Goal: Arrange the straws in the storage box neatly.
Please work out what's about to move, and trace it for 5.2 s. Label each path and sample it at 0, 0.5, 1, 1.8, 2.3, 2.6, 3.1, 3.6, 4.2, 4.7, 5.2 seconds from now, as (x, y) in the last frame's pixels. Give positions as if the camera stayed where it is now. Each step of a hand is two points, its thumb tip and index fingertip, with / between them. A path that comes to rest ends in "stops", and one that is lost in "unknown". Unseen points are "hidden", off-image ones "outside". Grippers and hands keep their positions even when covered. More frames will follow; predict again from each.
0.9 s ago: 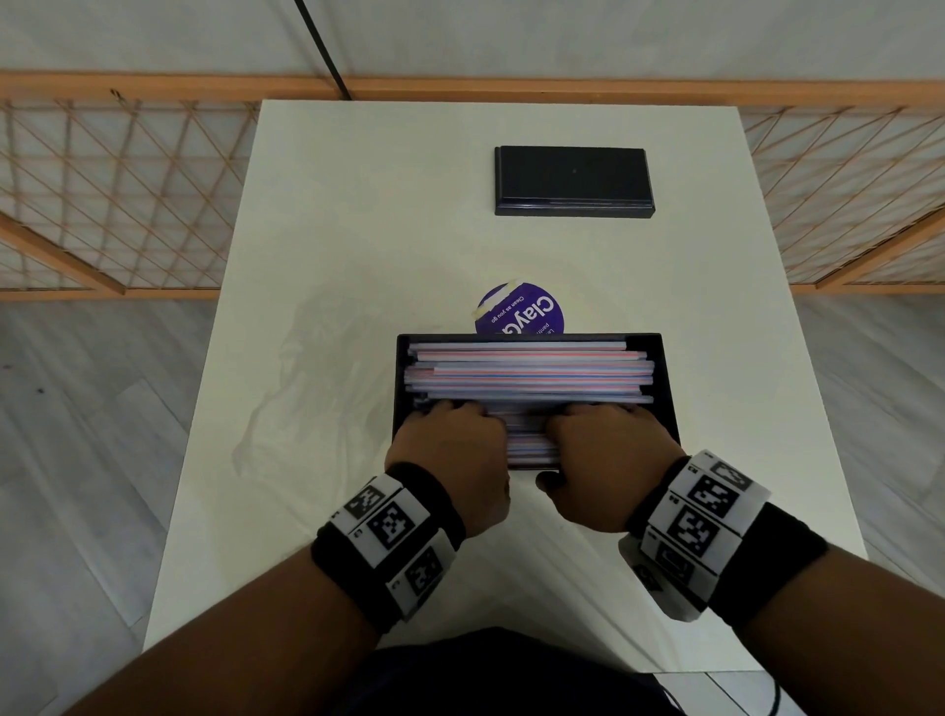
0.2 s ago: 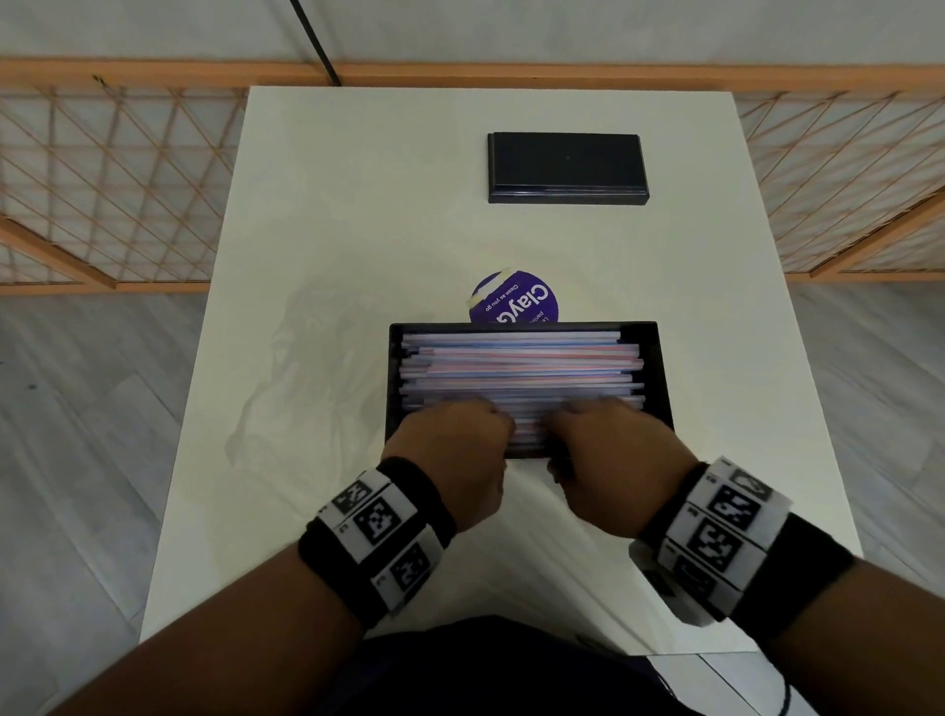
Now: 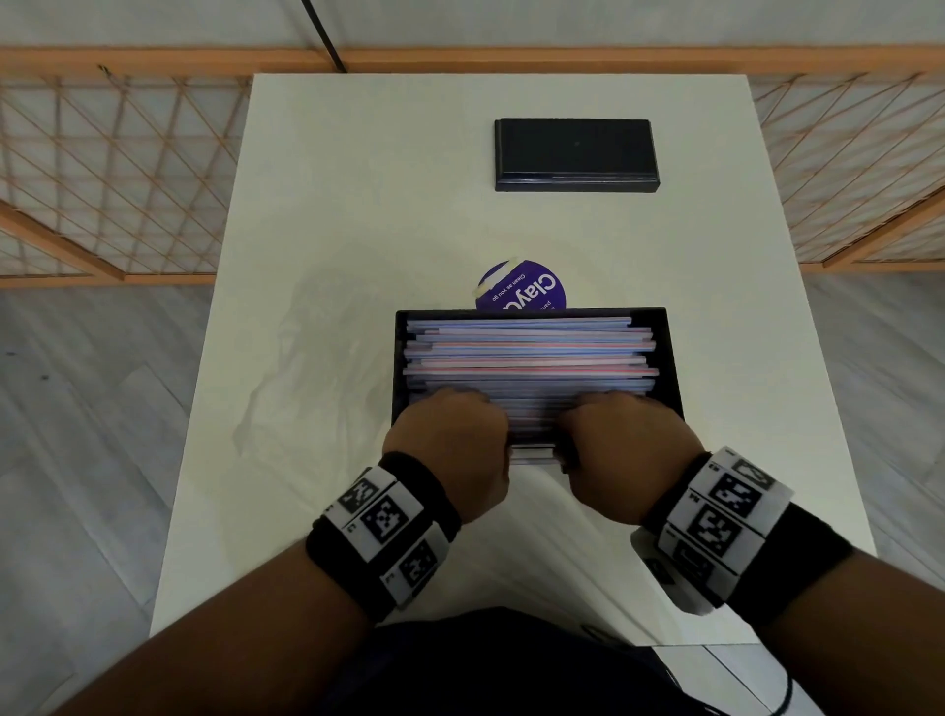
black storage box: (536, 376) (536, 376) (550, 370) (551, 352) (549, 354) (546, 345) (547, 345) (547, 343) (547, 295) (543, 334) (544, 336)
bunch of pink and blue straws: (529, 371) (530, 371) (534, 370) (533, 353) (534, 352) (536, 343) (538, 344) (537, 341) (536, 292) (531, 331) (523, 335)
single pale straw: (532, 453) (532, 453) (532, 453) (529, 442) (528, 335) (533, 326) (538, 333) hidden hidden hidden hidden
left hand: (508, 439)/(492, 435) (532, 420)/(501, 395) (436, 320)/(423, 284) (373, 277)/(418, 256) (423, 307)/(419, 284) (438, 318)/(447, 291) (448, 343)/(463, 344) (418, 293)/(441, 301) (366, 253)/(441, 270) (408, 285)/(457, 287) (337, 246)/(391, 274)
right hand: (563, 449)/(568, 451) (544, 458)/(561, 424) (493, 448)/(511, 349) (592, 488)/(591, 478) (638, 344)/(663, 331) (658, 346)/(644, 343) (663, 349)/(652, 340) (663, 342)/(647, 329) (709, 288)/(675, 270) (663, 346)/(658, 311) (586, 300)/(598, 310)

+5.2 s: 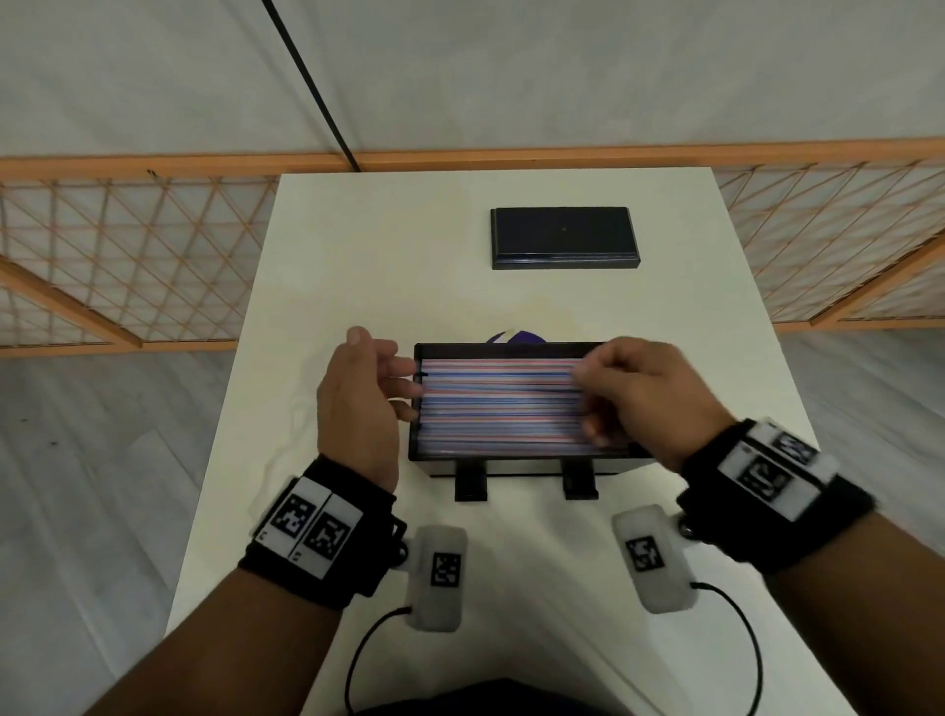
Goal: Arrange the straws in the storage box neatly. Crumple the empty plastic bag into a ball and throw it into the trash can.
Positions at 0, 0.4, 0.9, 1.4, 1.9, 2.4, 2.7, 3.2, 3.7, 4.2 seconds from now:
clear plastic bag: (304, 440) (304, 440) (304, 440) (304, 440) (304, 440) (303, 316) (476, 276) (472, 319) (330, 366) (261, 435)
left hand: (353, 331)/(398, 354) (391, 349)/(427, 384) (402, 353)/(437, 390) (321, 353)/(353, 385) (404, 464)/(348, 428) (311, 341)/(297, 359) (510, 339)/(491, 351) (514, 335)/(506, 312) (451, 411)/(399, 332) (404, 481)/(361, 367)
right hand: (573, 373)/(584, 383) (532, 372)/(529, 380) (526, 369)/(515, 370) (514, 368)/(507, 373) (527, 366)/(513, 366) (643, 256)/(640, 212) (507, 358)/(474, 293) (478, 389)/(468, 406) (404, 462)/(394, 344) (333, 435)/(384, 440)

